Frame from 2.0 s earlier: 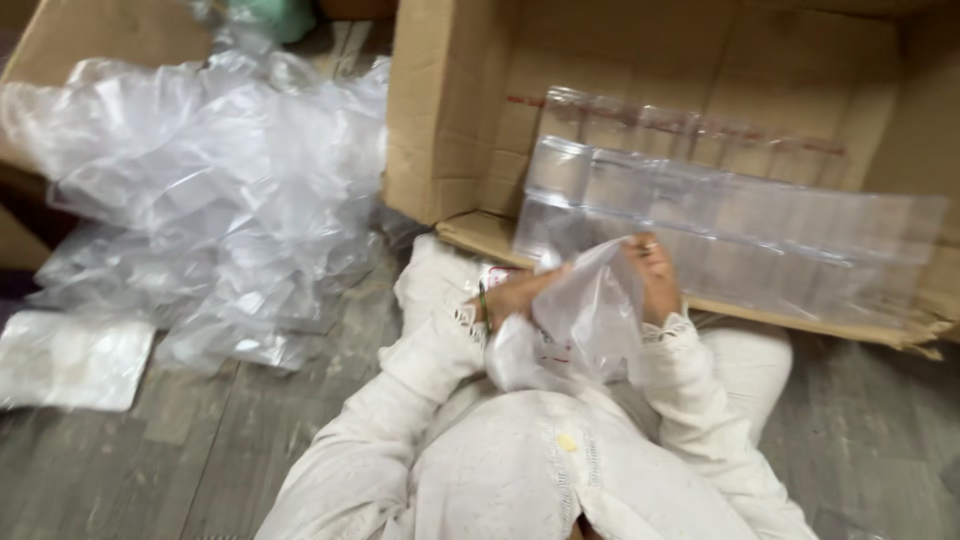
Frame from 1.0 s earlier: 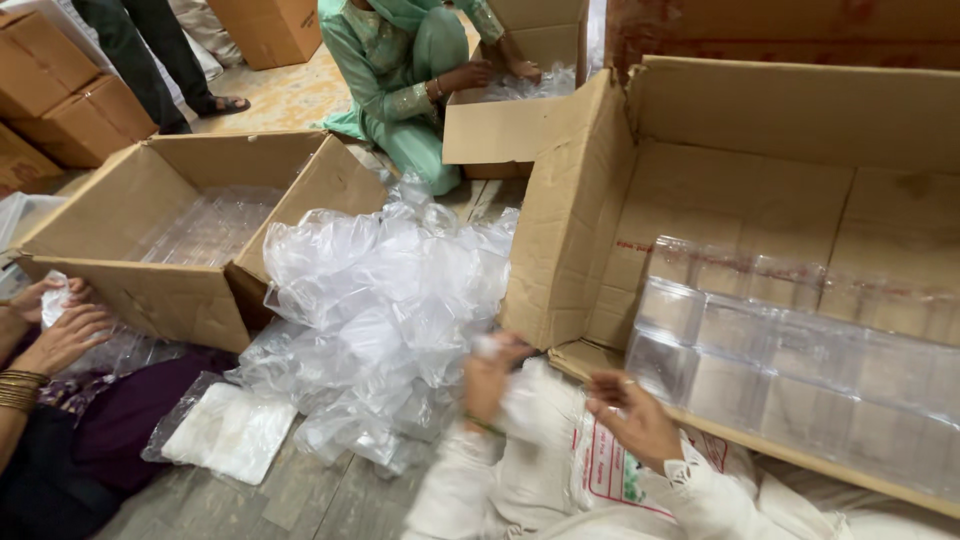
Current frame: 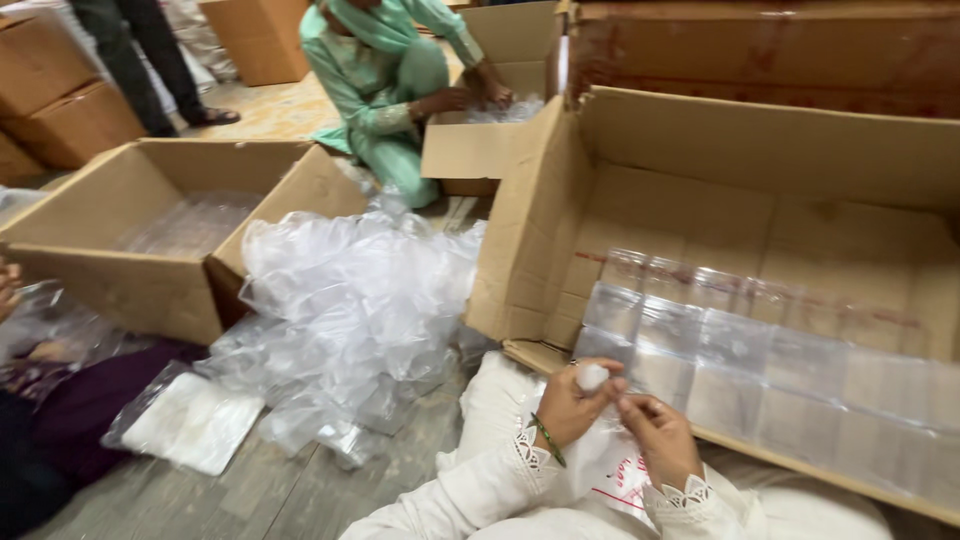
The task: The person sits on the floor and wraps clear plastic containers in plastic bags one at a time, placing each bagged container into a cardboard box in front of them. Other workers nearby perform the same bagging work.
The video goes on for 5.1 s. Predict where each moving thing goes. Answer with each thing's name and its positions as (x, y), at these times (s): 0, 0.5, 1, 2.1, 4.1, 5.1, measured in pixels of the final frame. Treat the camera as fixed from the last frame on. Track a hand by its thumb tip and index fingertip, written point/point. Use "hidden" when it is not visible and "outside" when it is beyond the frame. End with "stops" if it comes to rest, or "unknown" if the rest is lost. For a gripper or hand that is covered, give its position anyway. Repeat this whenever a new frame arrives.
bunch of thin plastic bags: (593, 435) (591, 439) (573, 446) (555, 430) (524, 462) (622, 458)
left hand: (618, 386)/(617, 375) (611, 390)/(605, 404) (594, 407)/(594, 399) (574, 385)/(575, 378) (575, 424)/(568, 433) (648, 383)/(639, 367)
right hand: (628, 403)/(621, 395) (636, 395)/(628, 400) (618, 416)/(615, 411) (584, 419)/(587, 406) (671, 477)/(672, 467) (743, 404)/(737, 415)

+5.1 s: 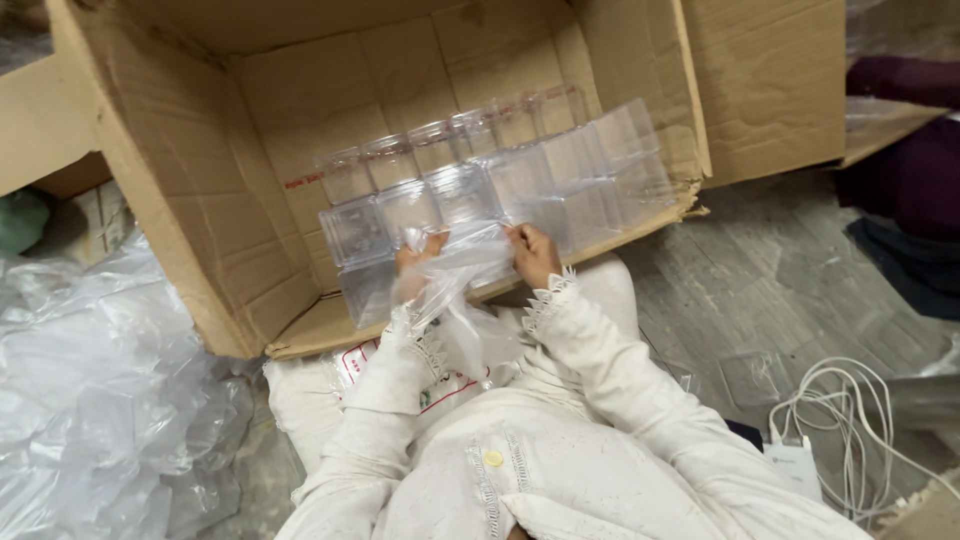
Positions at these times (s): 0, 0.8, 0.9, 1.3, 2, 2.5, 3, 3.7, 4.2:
bunch of thin plastic bags: (458, 330) (286, 435) (186, 441) (72, 446) (420, 315) (456, 335) (465, 333) (471, 337) (385, 307)
clear container in plastic bag: (468, 258) (241, 331) (110, 376) outside hidden hidden hidden hidden hidden
left hand: (437, 257)/(422, 247) (241, 393)/(222, 362) (56, 396)/(83, 386) outside (371, 279)/(394, 276) (448, 289)/(449, 270) (460, 280)/(458, 275) (464, 278)/(466, 289) (414, 261)/(418, 259)
right hand: (508, 225)/(509, 236) (378, 351)/(381, 350) (379, 350)/(381, 348) (372, 352)/(375, 346) (435, 349)/(434, 302) (466, 296)/(464, 290) (480, 280)/(481, 285) (491, 278)/(491, 281) (523, 249)/(517, 240)

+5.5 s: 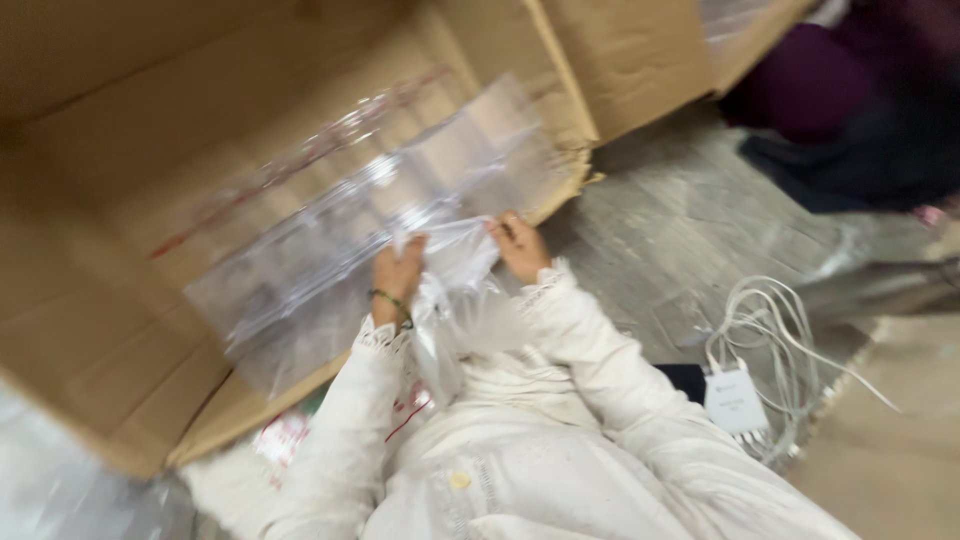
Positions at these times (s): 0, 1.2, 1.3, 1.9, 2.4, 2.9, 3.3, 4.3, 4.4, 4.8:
bunch of thin plastic bags: (432, 342) outside outside (236, 511) (303, 466) (315, 466) (324, 464) (289, 431) (305, 460) outside
clear container in plastic bag: (459, 255) outside outside hidden hidden hidden hidden hidden hidden hidden
clear container in plastic bag: hidden hidden hidden hidden hidden hidden hidden (305, 347) (308, 376) (332, 464)
left hand: (423, 240)/(421, 266) outside outside (112, 491)/(142, 452) (244, 431)/(261, 433) (267, 417)/(266, 417) (284, 417)/(305, 416) (222, 345)/(249, 351) (227, 390)/(246, 385) (302, 483)/(309, 458)
right hand: (490, 227)/(493, 235) (306, 402)/(307, 397) (311, 396)/(312, 391) (227, 481)/(212, 443) (286, 397)/(289, 391) (297, 388)/(303, 390) (313, 378)/(318, 379) (309, 288)/(315, 296) (319, 319)/(320, 322) (298, 410)/(296, 408)

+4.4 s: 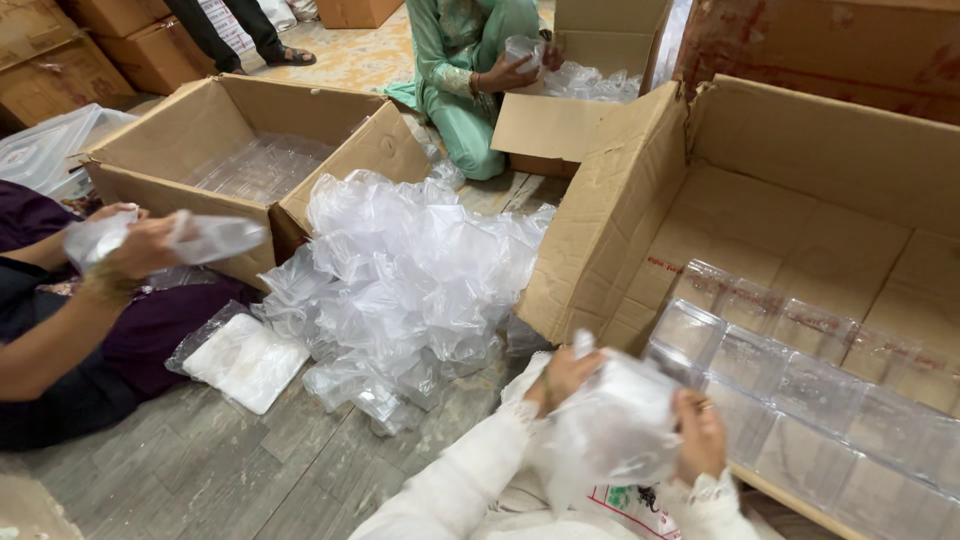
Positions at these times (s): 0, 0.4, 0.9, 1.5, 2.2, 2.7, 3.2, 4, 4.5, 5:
bunch of thin plastic bags: (567, 442) (477, 494) (453, 454) (560, 421) (562, 477) (620, 457) (499, 438) (467, 439) (542, 410) (599, 441)
clear container in plastic bag: (630, 413) (559, 465) (473, 404) hidden hidden hidden hidden hidden hidden hidden
clear container in plastic bag: hidden hidden hidden hidden (719, 423) (704, 409) (554, 445) (491, 359) (496, 359) (503, 358)
left hand: (603, 358)/(604, 367) (541, 446)/(555, 441) (472, 430)/(464, 429) (565, 364)/(570, 349) (595, 414)/(597, 425) (691, 366)/(686, 361) (550, 388)/(549, 391) (496, 358)/(469, 365) (519, 341)/(539, 340) (618, 387)/(617, 382)
right hand: (680, 399)/(676, 400) (590, 414)/(590, 412) (589, 425)/(594, 412) (589, 391)/(591, 392) (662, 456)/(653, 453) (752, 420)/(756, 408) (609, 441)/(608, 440) (568, 418)/(573, 408) (550, 413)/(557, 402) (650, 409)/(644, 402)

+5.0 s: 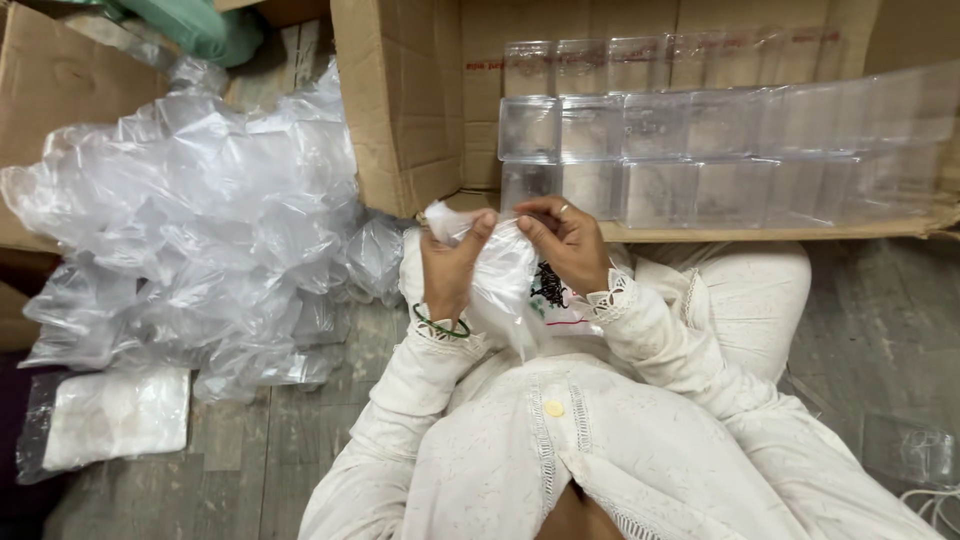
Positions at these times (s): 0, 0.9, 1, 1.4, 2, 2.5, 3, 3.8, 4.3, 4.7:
bunch of thin plastic bags: (499, 278) (518, 285) (551, 279) (592, 259) (490, 368) (399, 320) (487, 272) (558, 289) (588, 307) (607, 266)
clear container in plastic bag: hidden (647, 184) (637, 193) (654, 207) (565, 332) (375, 241) (368, 247) stops
clear container in plastic bag: hidden hidden hidden hidden hidden hidden hidden hidden (719, 195) (690, 195)
left hand: (490, 219)/(489, 214) (557, 215)/(562, 209) (603, 177)/(596, 177) (626, 160)/(628, 178) (522, 301)/(528, 303) (376, 231)/(357, 254) (448, 206)/(472, 221) (566, 233)/(568, 236) (600, 245)/(609, 261) (661, 171)/(658, 173)
right hand: (530, 221)/(522, 217) (650, 216)/(648, 206) (673, 184)/(675, 178) (694, 171)/(693, 181) (525, 231)/(530, 235) (495, 260)/(500, 254) (492, 254)/(495, 236) (596, 226)/(592, 240) (661, 244)/(650, 258) (733, 189)/(737, 169)

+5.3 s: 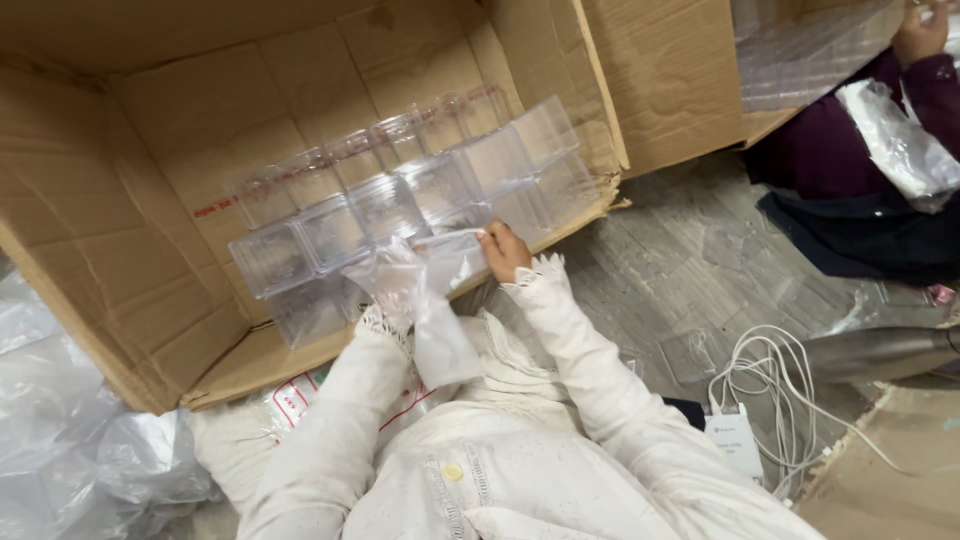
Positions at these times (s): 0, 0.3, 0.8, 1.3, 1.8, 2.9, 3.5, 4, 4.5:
bunch of thin plastic bags: (441, 333) (390, 428) (410, 376) (430, 322) (451, 266) (328, 369) (359, 411) (365, 428) (345, 371)
clear container in plastic bag: (442, 262) (435, 355) outside hidden hidden hidden hidden hidden hidden
clear plastic bag: hidden hidden hidden hidden hidden hidden (359, 376) (380, 405) (340, 286)
stack of clear plastic containers: (413, 233) (413, 233) (413, 233) (424, 221) (421, 207) (423, 228) (431, 225) stops
left hand: (420, 251)/(424, 249) (423, 354)/(436, 350) outside unknown
right hand: (482, 233)/(488, 237) (434, 286)/(431, 289) (506, 178)/(513, 177) (571, 142)/(592, 125) (535, 135)/(559, 88) (500, 219)/(523, 175) (365, 336)/(360, 335) (387, 352)/(390, 359) (340, 258)/(346, 249)

